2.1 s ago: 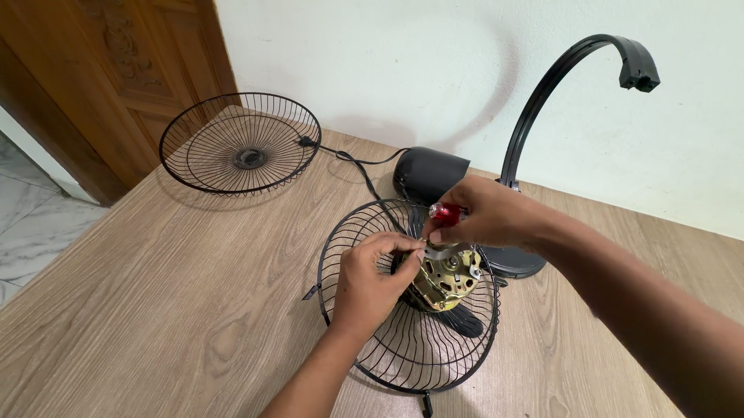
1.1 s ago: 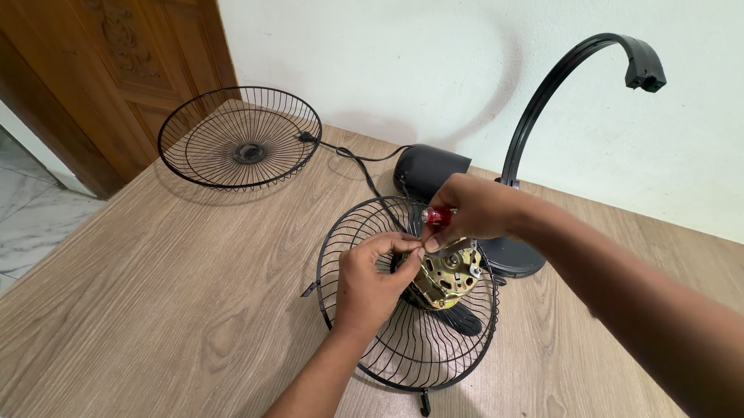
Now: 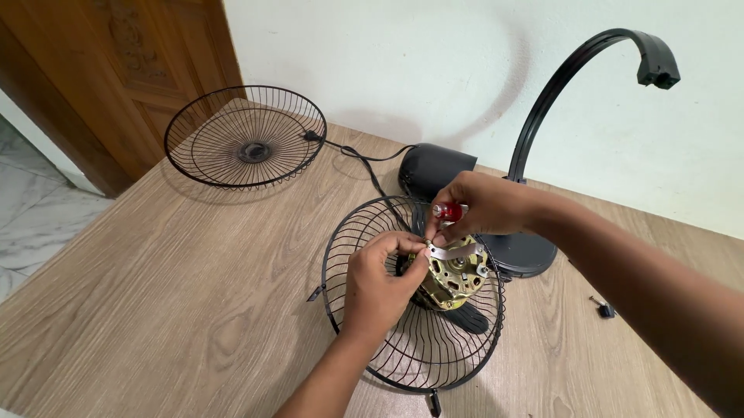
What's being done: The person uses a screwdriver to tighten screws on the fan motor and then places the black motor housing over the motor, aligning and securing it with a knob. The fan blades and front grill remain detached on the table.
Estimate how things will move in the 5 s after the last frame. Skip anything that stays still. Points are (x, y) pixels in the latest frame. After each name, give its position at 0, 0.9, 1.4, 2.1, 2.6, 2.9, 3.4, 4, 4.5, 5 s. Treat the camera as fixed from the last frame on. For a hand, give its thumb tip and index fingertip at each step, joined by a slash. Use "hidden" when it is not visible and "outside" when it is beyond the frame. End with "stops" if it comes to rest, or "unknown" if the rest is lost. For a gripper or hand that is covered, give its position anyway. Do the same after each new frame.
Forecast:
red and yellow screwdriver: (449, 211) (465, 215) (460, 218) (442, 212) (445, 214) (452, 212) (489, 172) (490, 196) (475, 203) (465, 199)
right hand: (437, 246)/(430, 239) (438, 246)/(435, 242) (444, 248)/(435, 244) (432, 249)/(431, 238) (435, 248)/(429, 241) (427, 252)/(440, 241) (485, 159)/(478, 118) (498, 188)/(534, 151) (485, 198)/(517, 165) (488, 198)/(495, 178)

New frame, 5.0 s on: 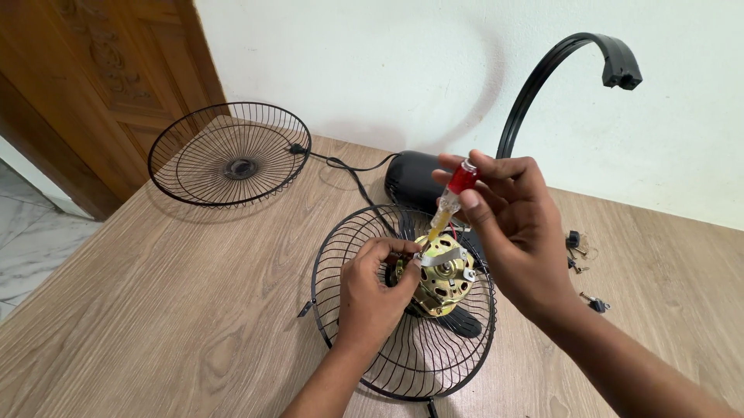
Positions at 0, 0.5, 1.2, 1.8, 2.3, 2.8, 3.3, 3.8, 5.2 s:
red and yellow screwdriver: (449, 203) (445, 211) (463, 215) (465, 219) (455, 213) (463, 209) (462, 216) (455, 212) (464, 211)
left hand: (416, 265)/(416, 253) (417, 265)/(417, 254) (411, 264)/(411, 252) (435, 281)/(413, 255) (454, 303)/(413, 241) (456, 297)/(414, 238) (438, 276)/(419, 248) (438, 280)/(419, 247) (413, 266)/(418, 256)
right hand: (470, 201)/(476, 181) (453, 208)/(457, 175) (480, 209)/(506, 198) (475, 225)/(494, 203) (458, 201)/(479, 189) (451, 198)/(488, 190) (460, 221)/(466, 195) (441, 196)/(475, 182) (480, 200)/(473, 156)

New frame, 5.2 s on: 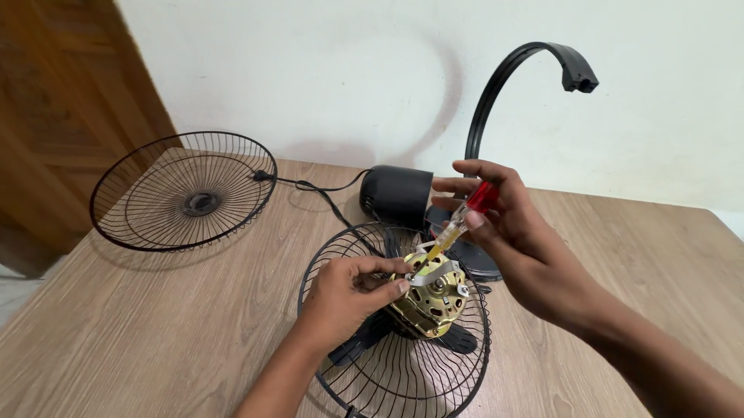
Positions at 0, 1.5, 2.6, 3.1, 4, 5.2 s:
red and yellow screwdriver: (456, 225) (438, 228) (436, 224) (451, 244) (432, 249) (452, 223)
left hand: (406, 285)/(409, 272) (408, 285)/(409, 271) (417, 283)/(412, 265) (444, 334)/(414, 254) (444, 329)/(416, 255) (448, 327)/(418, 253)
right hand: (471, 213)/(457, 168) (429, 223)/(427, 198) (432, 199)/(426, 183) (467, 261)/(453, 249) (427, 246)/(426, 245) (463, 215)/(463, 178)

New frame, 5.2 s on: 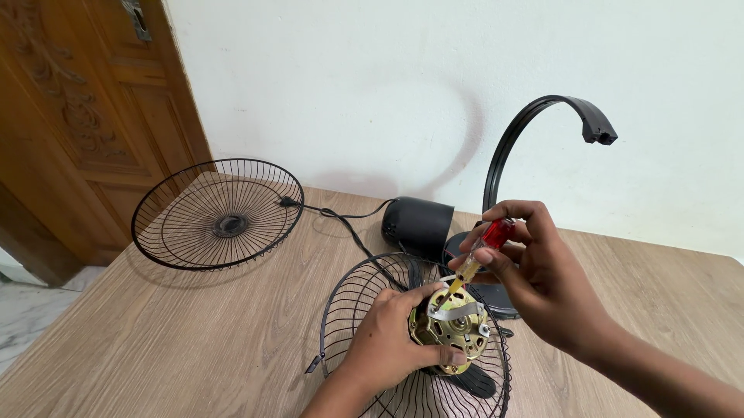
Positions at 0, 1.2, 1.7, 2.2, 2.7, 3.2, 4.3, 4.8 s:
red and yellow screwdriver: (474, 261) (490, 266) (510, 241) (502, 267) (492, 244) (502, 267) (565, 313) (557, 312)
right hand: (486, 254)/(485, 218) (474, 270)/(502, 242) (454, 255)/(492, 223) (476, 276)/(475, 240) (449, 238)/(477, 236) (465, 262)/(479, 248) (553, 301)/(568, 287) (548, 309)/(549, 284)

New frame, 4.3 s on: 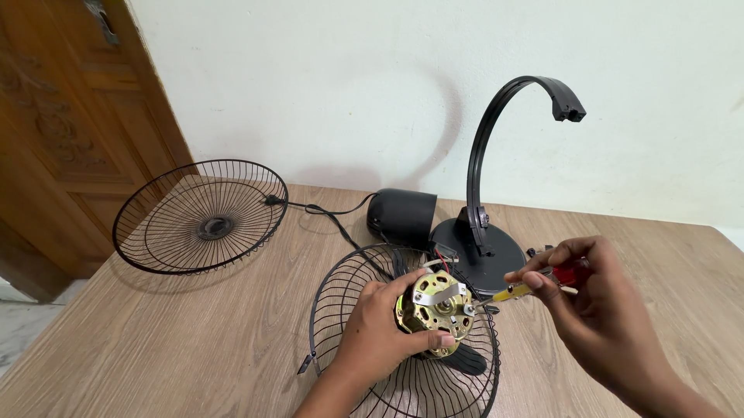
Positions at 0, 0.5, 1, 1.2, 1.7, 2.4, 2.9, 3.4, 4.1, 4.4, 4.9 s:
red and yellow screwdriver: (530, 286) (522, 285) (526, 281) (529, 278) (580, 265) (585, 357) (592, 369) stops
small black box capacitor: (446, 253) (446, 253) (446, 253) (446, 253) (446, 253) (446, 253) (444, 244) (442, 235) (445, 279) (445, 281) (447, 286)
left hand: (455, 348)/(419, 275) (455, 348)/(420, 274) (457, 347)/(421, 275) (457, 344)/(421, 274) (459, 345)/(422, 273) (444, 305)/(435, 286) (438, 312)/(430, 284) (426, 304)/(426, 293) (435, 308)/(430, 294) (430, 309)/(423, 292) (429, 306)/(428, 268)
right hand: (534, 276)/(548, 262) (530, 285)/(530, 260) (516, 269)/(541, 256) (504, 257)/(537, 254) (603, 249)/(599, 262) (575, 369)/(603, 374) (427, 248)/(449, 251) (448, 258)/(442, 225) (461, 279)/(443, 270) (458, 277)/(450, 273) (456, 324)/(455, 282)

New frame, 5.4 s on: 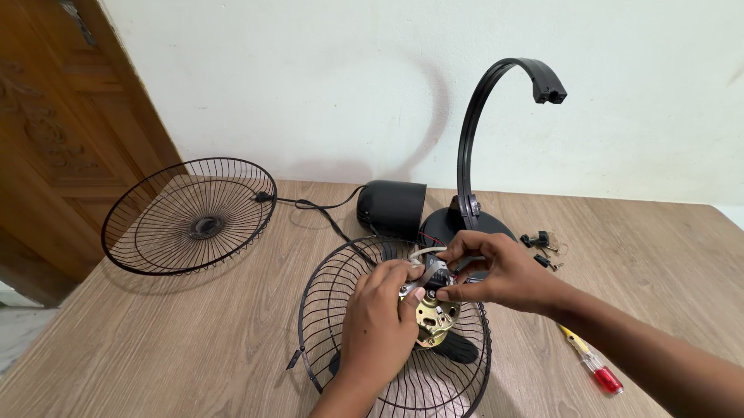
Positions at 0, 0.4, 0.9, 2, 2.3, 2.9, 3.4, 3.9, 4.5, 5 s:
black motor housing: (392, 210) (392, 210) (392, 210) (392, 210) (390, 202) (413, 184) (458, 204) (452, 208) (413, 208) (388, 195)
small black box capacitor: (436, 275) (438, 271) (438, 279) (451, 286) stops
black power cord with plug: (305, 203) (305, 203) (305, 203) (305, 203) (305, 203) (351, 190) (392, 203) (353, 189) stops
left hand: (420, 290)/(416, 273) (422, 291)/(415, 278) (421, 295)/(416, 268) (420, 281)/(422, 274) (415, 267)/(423, 270) (401, 251)/(415, 256) (400, 241)/(410, 241) (413, 229)/(388, 213) (404, 239)/(393, 207) (394, 220)/(398, 207)
right hand: (440, 297)/(449, 272) (436, 295)/(431, 259) (439, 306)/(431, 270) (414, 221)/(423, 172) (403, 234)/(402, 178) (411, 150)/(429, 189) (472, 153)/(449, 200) (465, 154)/(438, 206) (405, 209)/(408, 206) (405, 186)/(395, 173)

